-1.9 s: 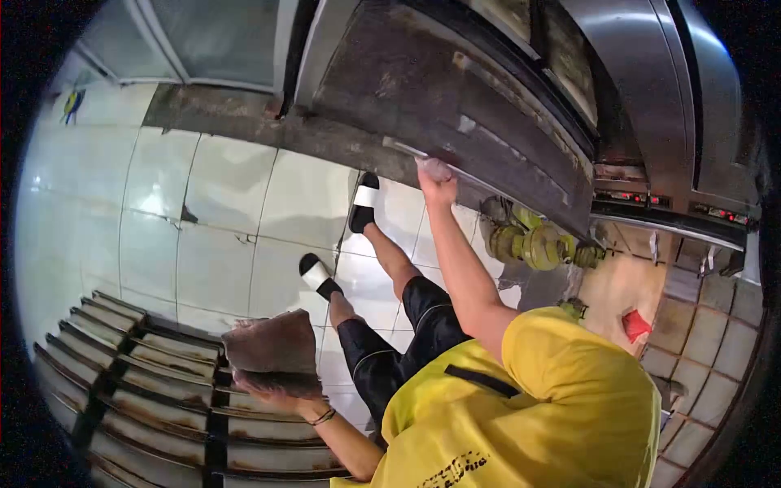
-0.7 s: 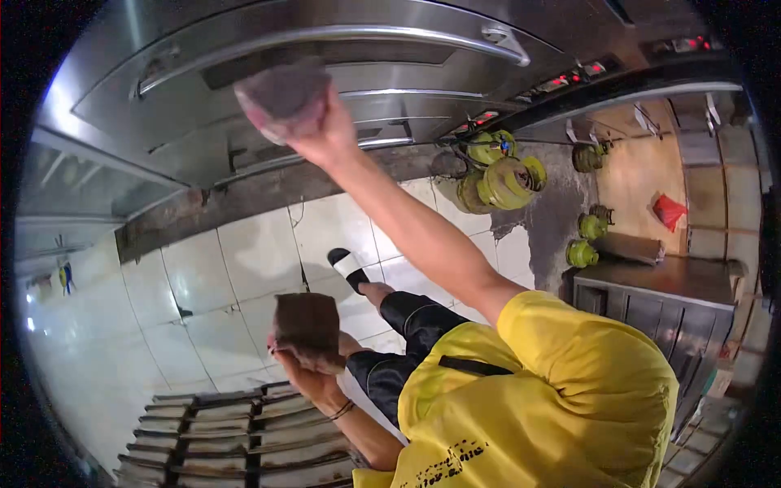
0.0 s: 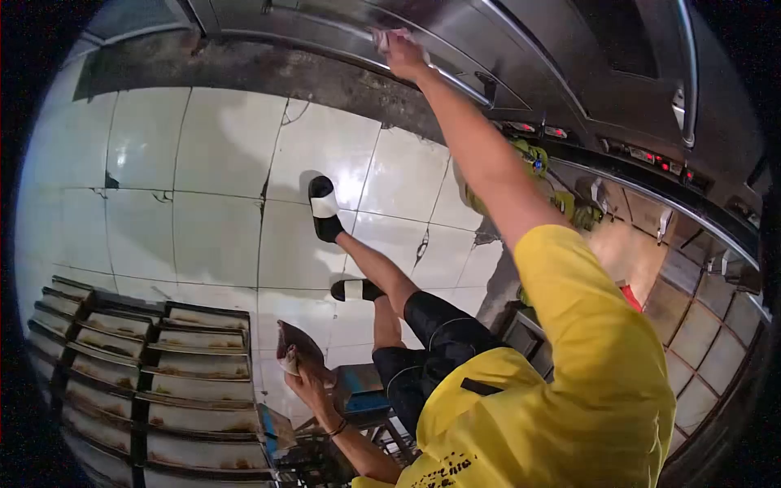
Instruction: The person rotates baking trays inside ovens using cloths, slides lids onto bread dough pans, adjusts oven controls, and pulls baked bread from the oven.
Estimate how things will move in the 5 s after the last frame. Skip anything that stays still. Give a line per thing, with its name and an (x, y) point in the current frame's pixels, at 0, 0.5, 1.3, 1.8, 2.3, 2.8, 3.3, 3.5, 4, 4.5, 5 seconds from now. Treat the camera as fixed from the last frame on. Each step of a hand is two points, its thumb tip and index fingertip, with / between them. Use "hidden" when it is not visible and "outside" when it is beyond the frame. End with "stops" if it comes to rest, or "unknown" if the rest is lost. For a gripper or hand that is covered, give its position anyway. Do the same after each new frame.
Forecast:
brown and pink oven cloth: (299, 351) (335, 350) (296, 349) (241, 365) hidden hidden hidden hidden hidden hidden hidden
brown and pink oven cloth: (393, 43) (371, 70) (361, 79) (394, 34) (112, 248) hidden hidden hidden hidden hidden hidden
steel oven door with window: (397, 43) (370, 53) (347, 40) (353, 24) (377, 34) (377, 34) (377, 34) hidden hidden hidden hidden
left hand: (300, 365)/(296, 357) (336, 361)/(334, 354) (314, 362)/(302, 353) (245, 380)/(232, 359) unknown
right hand: (380, 50)/(389, 40) (362, 73)/(373, 59) (361, 83)/(368, 67) (398, 54)/(398, 39) (95, 186)/(115, 134) unknown

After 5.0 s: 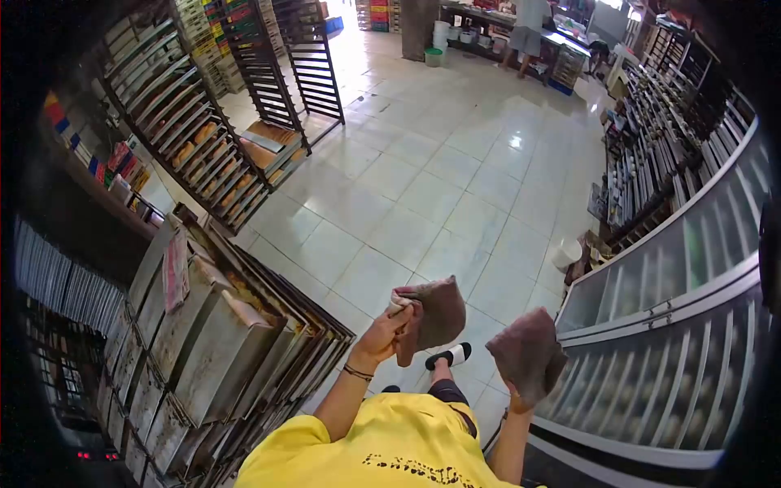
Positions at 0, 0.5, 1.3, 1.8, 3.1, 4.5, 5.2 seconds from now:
brown and pink oven cloth: (430, 315) (511, 233) (419, 228) (510, 171) (568, 364) (219, 467) (186, 401)
brown and pink oven cloth: (527, 354) (604, 288) (486, 360) (575, 286) (484, 422) (313, 219) (204, 249)
plain metal pan lid: (220, 360) (220, 360) (220, 360) (220, 360) (220, 360) (260, 262) (219, 348)
left hand: (408, 305)/(413, 307) (503, 216)/(507, 222) (423, 224)/(419, 225) (515, 164)/(509, 168) (582, 356)/(575, 353) (213, 475)/(218, 469) (185, 397)/(184, 400)
right hand: (565, 357)/(542, 332) (633, 286)/(626, 268) (501, 364)/(485, 366) (592, 289)/(586, 286) (455, 422)/(470, 432) (299, 208)/(303, 212) (196, 245)/(205, 251)

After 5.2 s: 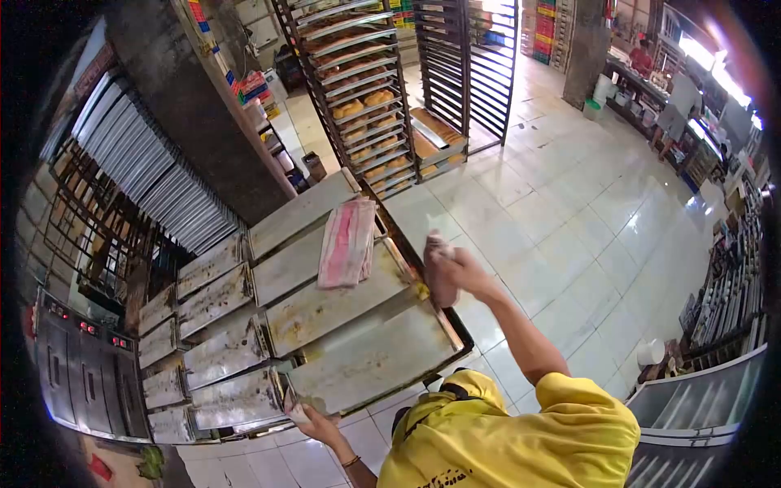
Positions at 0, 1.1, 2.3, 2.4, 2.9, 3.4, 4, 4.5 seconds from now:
brown and pink oven cloth: (300, 407) (296, 413) (314, 475) (318, 484) (314, 487) outside outside (240, 479)
brown and pink oven cloth: (439, 268) (494, 213) (404, 271) (408, 270) (419, 262) (463, 243) (423, 265) (274, 413)
yellow-stained metal pan lid: (338, 300) (422, 246) (338, 302) (342, 302) (353, 292) (399, 263) (355, 293) (325, 306)
left hand: (304, 406)/(294, 404) (300, 413)/(292, 410) (306, 463)/(311, 462) (311, 468)/(316, 468) (309, 478)/(311, 479) outside outside (245, 468)/(245, 464)
right hand: (434, 260)/(435, 268) (490, 214)/(491, 213) (399, 268)/(410, 270) (401, 268)/(414, 270) (412, 260)/(428, 265) (456, 219)/(453, 227) (423, 261)/(430, 260) (275, 413)/(279, 403)

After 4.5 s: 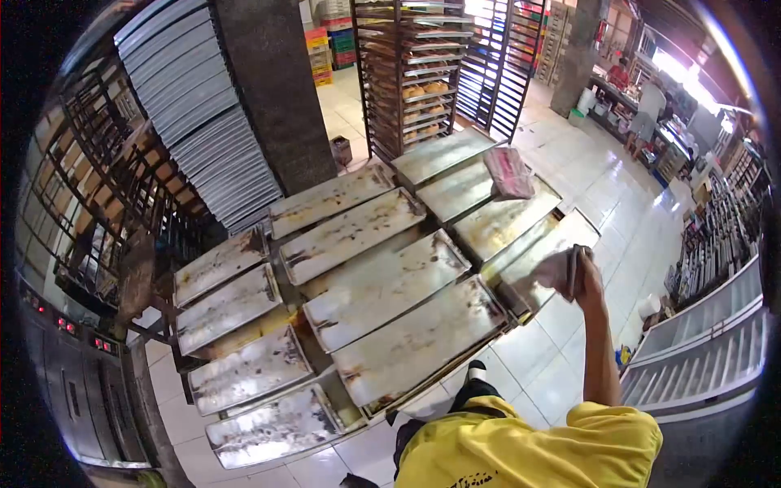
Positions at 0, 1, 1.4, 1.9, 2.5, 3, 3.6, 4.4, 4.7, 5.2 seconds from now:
brown and pink oven cloth: (358, 482) (345, 475) (343, 463) (342, 464) (360, 470) (402, 463) (400, 480) outside outside (212, 486)
brown and pink oven cloth: (561, 272) (497, 331) (507, 325) (505, 326) (509, 322) (513, 326) (505, 328) (511, 318) (514, 312) (438, 414)
rust-spotted metal pan lid: (419, 342) (416, 345) (430, 338) (427, 339) (426, 335) (425, 334) (422, 329) (438, 302) (451, 293) (410, 346)
left hand: (363, 463)/(360, 459) (334, 460)/(337, 457) (331, 452)/(334, 450) (330, 452)/(330, 452) (347, 460)/(352, 459) (396, 449)/(402, 450) (399, 472)/(395, 473) outside outside (208, 481)/(209, 479)
right hand: (586, 251)/(575, 252) (497, 309)/(498, 309) (509, 301)/(511, 302) (506, 307)/(507, 300) (511, 301)/(511, 302) (511, 313)/(509, 308) (514, 302)/(514, 305) (514, 297)/(514, 292) (507, 302)/(508, 292) (452, 415)/(457, 409)

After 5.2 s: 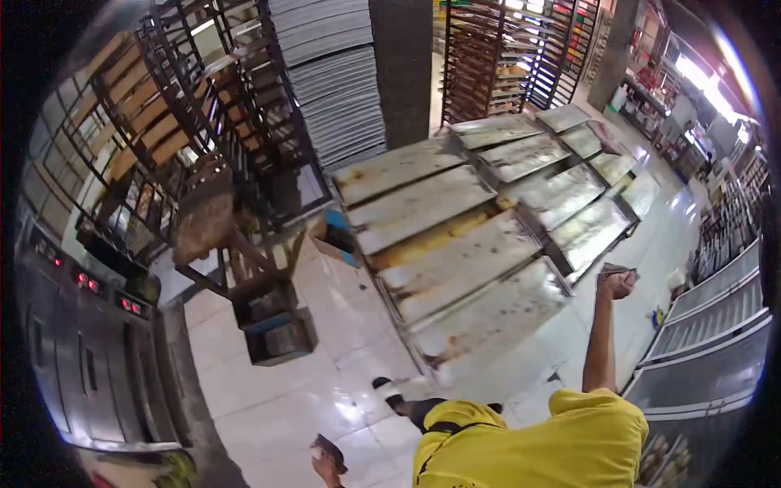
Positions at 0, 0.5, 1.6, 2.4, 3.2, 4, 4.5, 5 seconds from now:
brown and pink oven cloth: (328, 454) hidden (324, 97) (365, 165) (364, 158) (364, 159) (366, 150) (369, 148)
brown and pink oven cloth: (616, 277) (540, 271) (411, 220) (415, 199) (416, 198) (417, 202) (426, 212) (426, 205)
left hand: (324, 449)/(322, 446) (275, 414)/(278, 417) (314, 98)/(320, 97) (362, 166)/(375, 164) (361, 160)/(371, 159) (362, 162)/(369, 161) (365, 150)/(371, 152) (369, 150)/(377, 148)
right hand: (629, 271)/(629, 269) (563, 267)/(568, 263) (417, 207)/(418, 208) (409, 196)/(416, 202) (410, 194)/(419, 200) (411, 197)/(419, 204) (421, 206)/(428, 217) (418, 201)/(431, 209)

